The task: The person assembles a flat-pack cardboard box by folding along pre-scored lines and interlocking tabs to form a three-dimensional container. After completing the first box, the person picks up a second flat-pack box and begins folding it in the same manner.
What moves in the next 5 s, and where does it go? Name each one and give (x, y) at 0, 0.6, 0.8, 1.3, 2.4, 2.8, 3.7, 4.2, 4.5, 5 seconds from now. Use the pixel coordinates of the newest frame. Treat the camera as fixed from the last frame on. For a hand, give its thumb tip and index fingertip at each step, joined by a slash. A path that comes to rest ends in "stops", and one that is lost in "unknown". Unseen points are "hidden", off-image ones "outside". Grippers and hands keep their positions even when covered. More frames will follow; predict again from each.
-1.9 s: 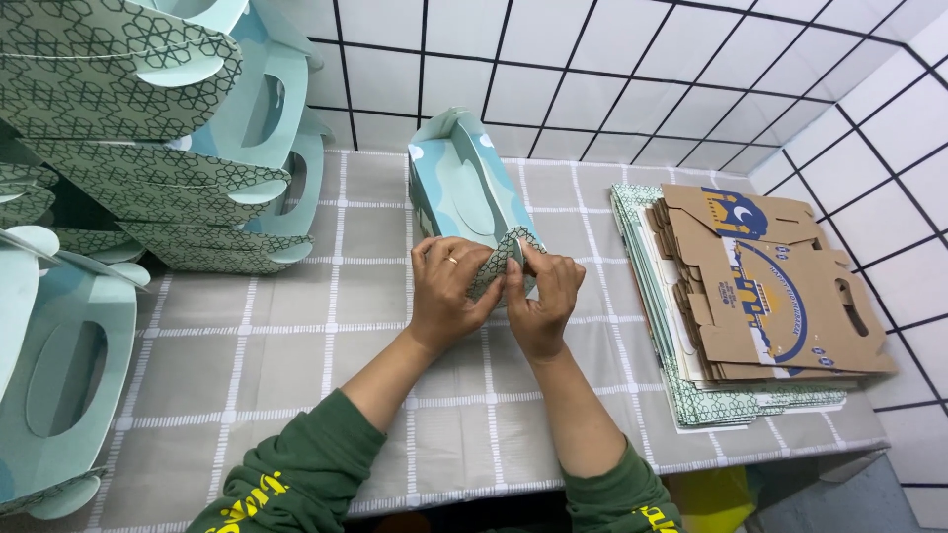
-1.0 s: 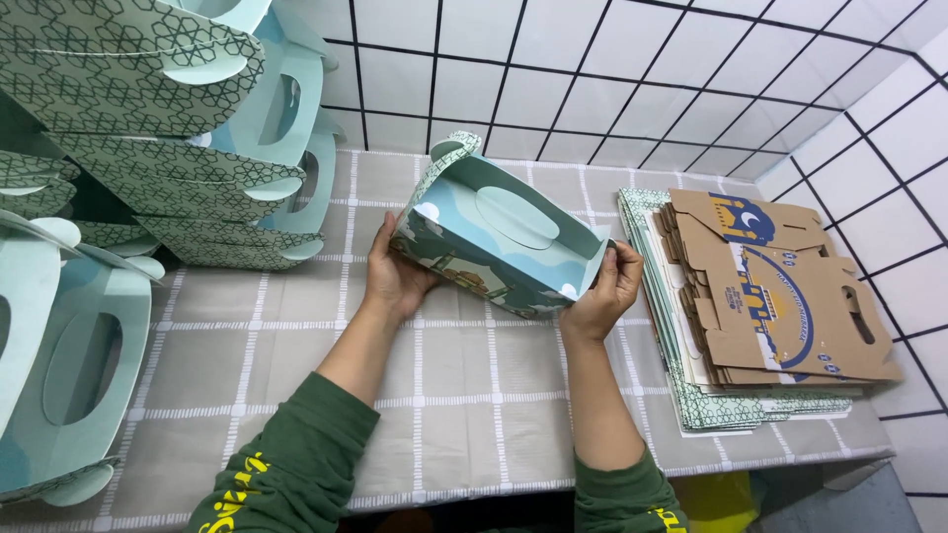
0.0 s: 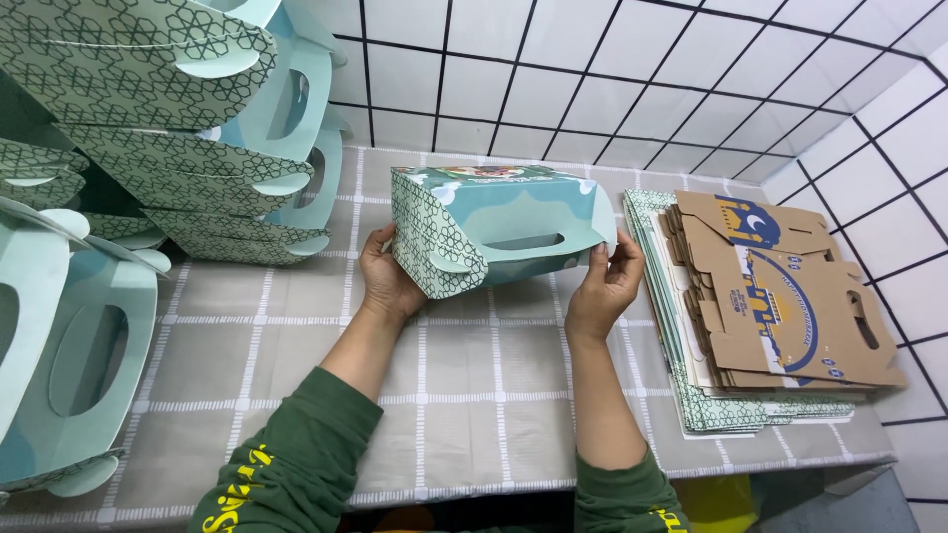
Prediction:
teal Eid Mubarak gift box: (501, 225) (504, 199) (493, 200) (487, 219) (525, 227) (269, 252) outside outside outside outside
left hand: (393, 233)/(424, 209) (402, 208)/(422, 199) (447, 226)/(424, 206) (408, 213)/(412, 216) (513, 281)/(502, 262) (417, 265)/(406, 274) (127, 293)/(62, 304) outside outside outside
right hand: (601, 246)/(619, 232) (589, 245)/(605, 246) (552, 256)/(572, 260) (475, 302)/(495, 301) (630, 249)/(626, 251) (627, 249)/(626, 245) (615, 244)/(618, 241) (608, 243)/(613, 241) (612, 252)/(615, 247) (613, 250)/(614, 246)

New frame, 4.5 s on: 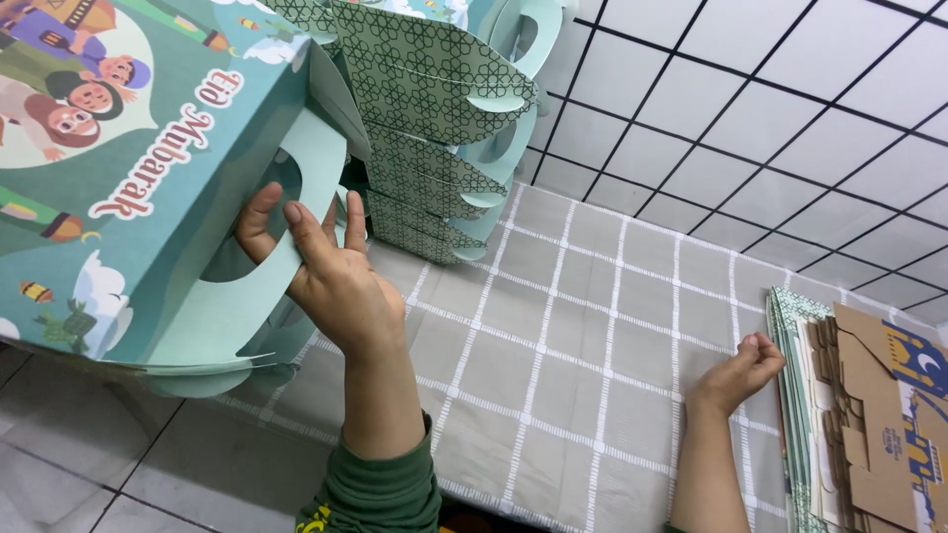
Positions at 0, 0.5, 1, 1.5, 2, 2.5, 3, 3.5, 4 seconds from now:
teal Eid Mubarak gift box: (141, 178) (169, 147) (158, 128) (149, 124) (161, 122) (149, 119) (152, 120) (163, 114) (165, 117)
left hand: (282, 210)/(281, 196) (285, 190)/(288, 181) (256, 186)/(249, 171) (213, 166)/(229, 144) (223, 163)/(237, 135) (225, 169)/(198, 132) (323, 180)/(277, 135) (327, 161)/(279, 126) (346, 191)/(306, 163)
right hand: (752, 345)/(756, 341) (753, 344)/(755, 341) (752, 344)/(754, 341) (630, 316)/(637, 304) (529, 331)/(533, 311) stops

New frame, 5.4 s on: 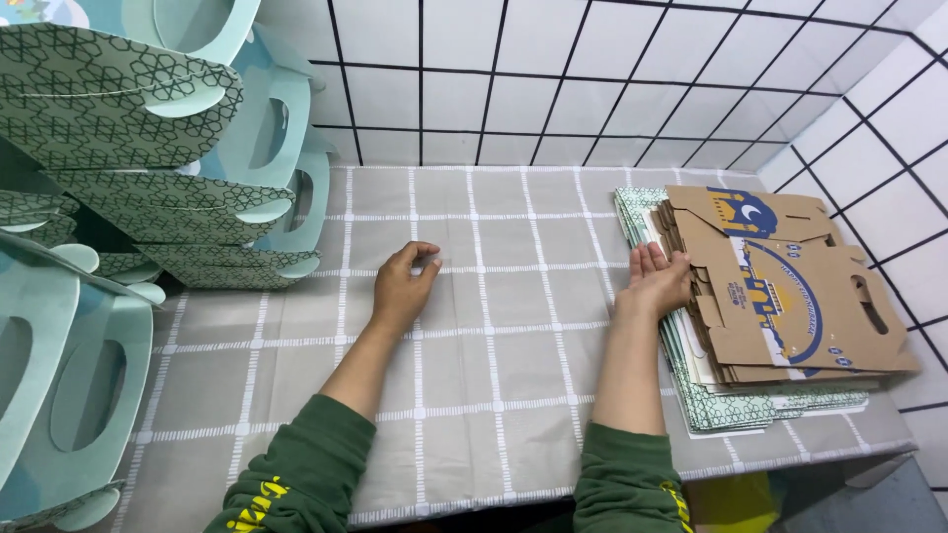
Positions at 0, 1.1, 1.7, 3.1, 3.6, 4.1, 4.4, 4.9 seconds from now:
brown cardboard box with mosque print: (785, 284) (522, 250) (476, 205) (458, 245) (466, 231) (469, 231) (481, 241) (459, 253)
left hand: (437, 263)/(437, 253) (373, 231)/(391, 220) (409, 265)/(385, 214) (414, 260)/(373, 204) (420, 250)/(404, 235) (401, 237)/(365, 215) (408, 240)/(373, 210) (384, 243)/(420, 233)
right hand: (690, 258)/(677, 254) (478, 281)/(471, 296) (567, 254)/(589, 235) (547, 254)/(558, 232) (548, 248)/(558, 235) (588, 236)/(551, 235) (607, 245)/(562, 237) (513, 276)/(577, 216)

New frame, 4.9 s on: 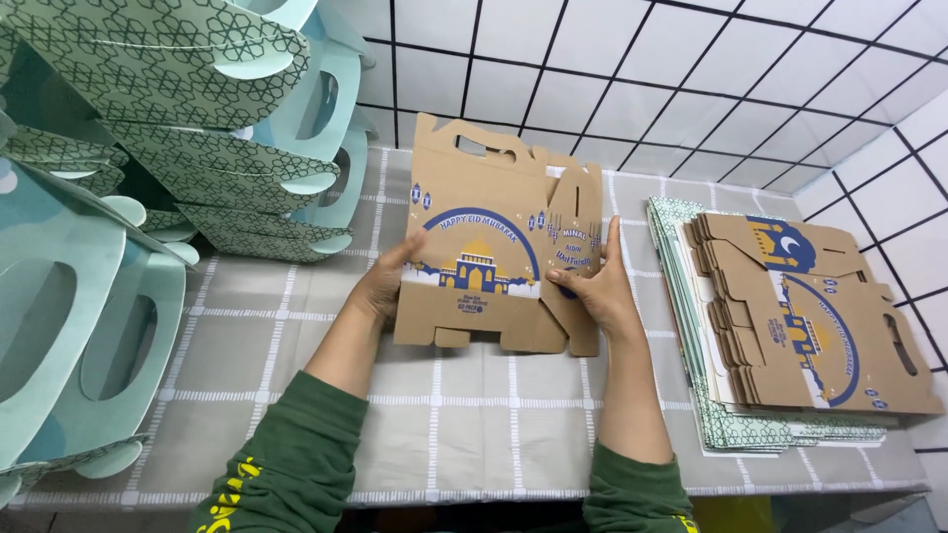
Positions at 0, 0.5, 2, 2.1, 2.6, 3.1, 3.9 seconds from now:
brown cardboard box with mosque print: (504, 244) (523, 237) (515, 243) (518, 243) (524, 246) (530, 174) (521, 221)
left hand: (423, 227)/(458, 221) (455, 247)/(441, 221) (410, 207)/(388, 184) (439, 223)/(421, 199) (454, 233)/(442, 217) (431, 224)/(458, 198) (438, 262)/(436, 212)
right hand: (544, 273)/(613, 219) (576, 250)/(609, 243) (588, 242)/(606, 239) (597, 239)/(607, 247) (616, 235)/(613, 265) (547, 285)/(559, 262) (600, 238)/(620, 227)

